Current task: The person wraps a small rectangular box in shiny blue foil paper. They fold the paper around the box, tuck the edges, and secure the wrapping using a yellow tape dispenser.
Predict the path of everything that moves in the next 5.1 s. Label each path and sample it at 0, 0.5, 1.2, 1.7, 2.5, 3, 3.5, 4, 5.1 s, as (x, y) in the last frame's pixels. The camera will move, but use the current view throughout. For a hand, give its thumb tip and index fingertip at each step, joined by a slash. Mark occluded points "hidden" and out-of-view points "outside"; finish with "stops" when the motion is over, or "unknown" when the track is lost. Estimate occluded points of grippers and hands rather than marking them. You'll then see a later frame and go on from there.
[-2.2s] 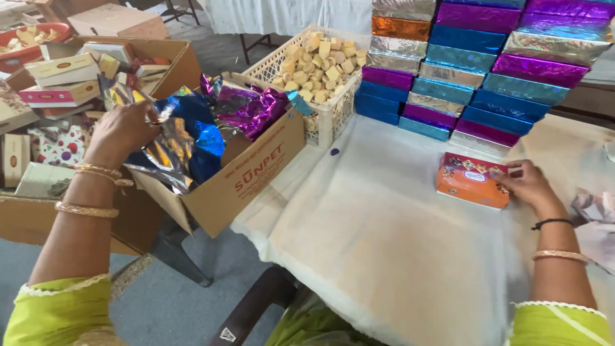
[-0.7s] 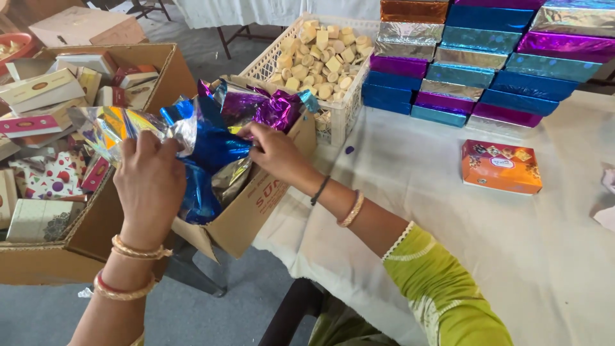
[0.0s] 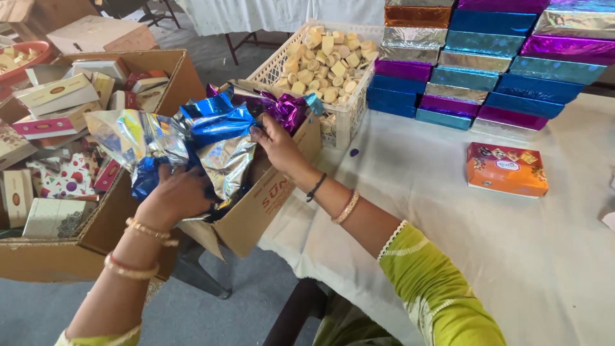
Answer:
blue foil sheet with silver back: (221, 154) (220, 159) (213, 148) (218, 120) (246, 121) (217, 124) (207, 150) (212, 166) (417, 91)
crumpled silver and blue foil sheet: (139, 144) (143, 146) (130, 137) (129, 138) (137, 139) (120, 136) (120, 136) (120, 136) (132, 152)
left hand: (211, 198)/(206, 179) (205, 199)/(208, 181) (215, 147)/(197, 161) (190, 165)/(187, 162) (203, 175)/(196, 167) (223, 166)/(227, 159) (214, 176)/(216, 171) (222, 186)/(225, 169) (191, 207)/(183, 196)
right hand: (248, 129)/(245, 122) (248, 143)/(243, 143) (228, 196)/(224, 159) (267, 124)/(259, 124) (293, 125)/(282, 126) (271, 156)/(269, 131) (272, 157)/(265, 136) (264, 165)/(258, 162) (434, 110)/(428, 97)

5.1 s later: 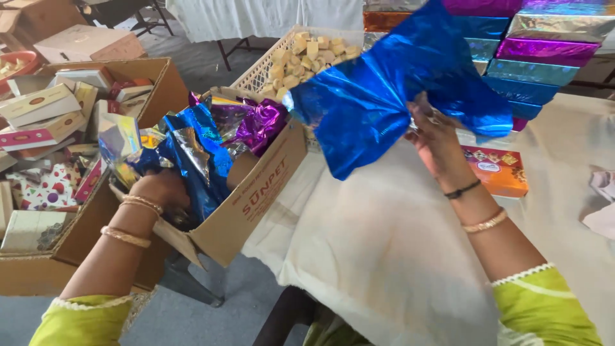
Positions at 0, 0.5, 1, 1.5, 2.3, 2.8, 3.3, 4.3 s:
blue foil sheet with silver back: (404, 91) (431, 98) (438, 98) (439, 102) (384, 171) (397, 179) (399, 181) (390, 186)
crumpled silver and blue foil sheet: (130, 152) (127, 165) (130, 168) (130, 168) hidden hidden hidden hidden
left hand: (188, 205)/(180, 195) (201, 225)/(191, 218) (183, 212)/(184, 191) (343, 162)/(344, 137) (432, 149)/(439, 145) (447, 189)/(439, 143) (449, 185)/(445, 149) (431, 168)/(426, 175)
right hand: (419, 109)/(413, 97) (442, 121)/(440, 111) (451, 116)/(446, 108) (460, 126)/(454, 114) (427, 161)/(429, 161) (443, 151)/(448, 132) (467, 150)/(472, 144) (441, 175)/(436, 161)

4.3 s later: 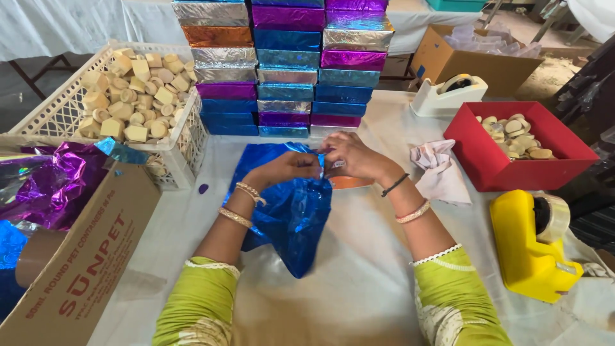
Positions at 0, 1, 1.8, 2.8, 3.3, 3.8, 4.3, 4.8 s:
small orange printed box: (347, 179) (347, 179) (347, 179) (347, 179) (347, 179) (362, 160) (399, 108) (334, 138)
blue foil sheet with silver back: (286, 202) (293, 148) (334, 157) (318, 188) (294, 188) (302, 189) (294, 183) (297, 182)
left hand: (318, 175)/(315, 181) (242, 131)/(261, 124) (337, 147)/(333, 120) (292, 159)/(297, 143) (331, 198)/(333, 164) (330, 197)/(321, 158) (323, 201)/(322, 176) (342, 192)/(328, 178)
right hand: (328, 178)/(321, 166) (341, 135)/(347, 134) (326, 161)/(329, 154) (341, 150)/(347, 149) (360, 155)/(363, 152) (362, 151)/(367, 133) (361, 116)/(382, 86) (322, 143)/(330, 116)

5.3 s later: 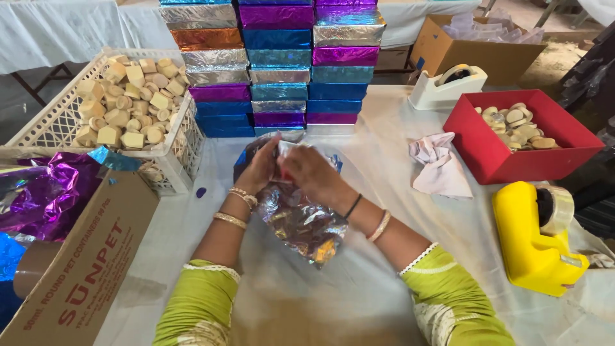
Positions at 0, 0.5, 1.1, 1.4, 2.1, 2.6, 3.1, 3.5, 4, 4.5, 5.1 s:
small orange printed box: (288, 161) (295, 176) (308, 179) (313, 183) (295, 194) (297, 187) (296, 197) stops
blue foil sheet with silver back: (298, 204) (300, 202) (308, 189) (309, 187) (296, 183) (301, 181) (305, 181) (306, 182) (302, 182) stops
left hand: (274, 139)/(292, 145) (285, 159)/(287, 150) (297, 159)/(291, 151) (301, 165)/(294, 149) (316, 177)/(299, 151) (311, 182)/(306, 151) (315, 185)/(320, 159) (315, 182)/(319, 161) (315, 183)/(316, 161) (314, 183)/(317, 156) (315, 184)/(319, 163)
right hand: (290, 176)/(279, 161) (333, 185)/(326, 167) (372, 137)/(372, 118) (359, 152)/(361, 135) (318, 156)/(314, 134) (325, 150)/(322, 150) (326, 134)/(329, 131) (329, 153)/(324, 154) (330, 155)/(323, 155) (328, 141)/(320, 134) (332, 152)/(335, 153)

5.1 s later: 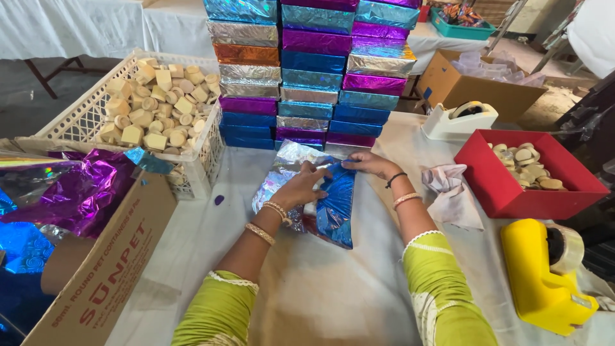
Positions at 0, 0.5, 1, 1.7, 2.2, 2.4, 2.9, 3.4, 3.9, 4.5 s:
small orange printed box: (310, 207) (311, 207) (329, 208) (342, 210) (337, 209) (335, 206) (343, 215) (344, 223) stops
blue foil sheet with silver back: (309, 192) (311, 192) (327, 195) (326, 205) (332, 211) stops
left hand: (325, 196)/(331, 176) (326, 196)/(336, 174) (336, 195)/(337, 173) (329, 202)/(351, 185) (326, 203)/(340, 194) (325, 202)/(340, 192) (353, 212)/(343, 186) (354, 218)/(344, 185) stops
right hand: (342, 166)/(343, 167) (346, 146)/(348, 138) (350, 177)/(351, 169) (350, 213)/(348, 202) (346, 227)/(346, 217) (348, 231)/(343, 217) (348, 245)/(341, 227) (510, 303)/(509, 287) (607, 315)/(608, 308) (610, 314)/(610, 309)

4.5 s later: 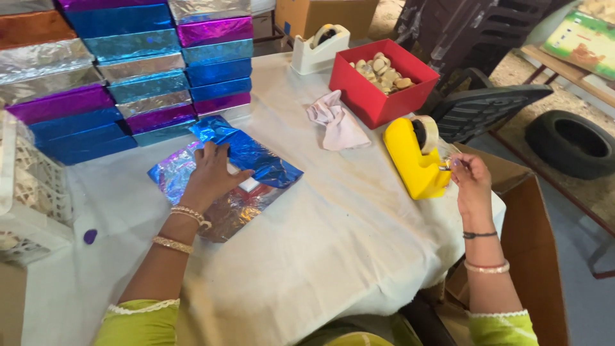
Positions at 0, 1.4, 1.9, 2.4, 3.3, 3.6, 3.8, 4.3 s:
left hand: (251, 175)/(227, 147) (253, 178)/(227, 151) (252, 178)/(226, 149) (252, 178)/(231, 152) (251, 178)/(229, 144) (250, 178)/(230, 150) (250, 179)/(231, 150) (226, 170)/(226, 164)
right hand: (454, 161)/(454, 158) (448, 183)/(452, 183) (315, 178)/(315, 173) (239, 161)/(241, 157) (243, 160)/(236, 157) (243, 163)/(237, 154) (247, 168)/(239, 163) (246, 172)/(235, 166)

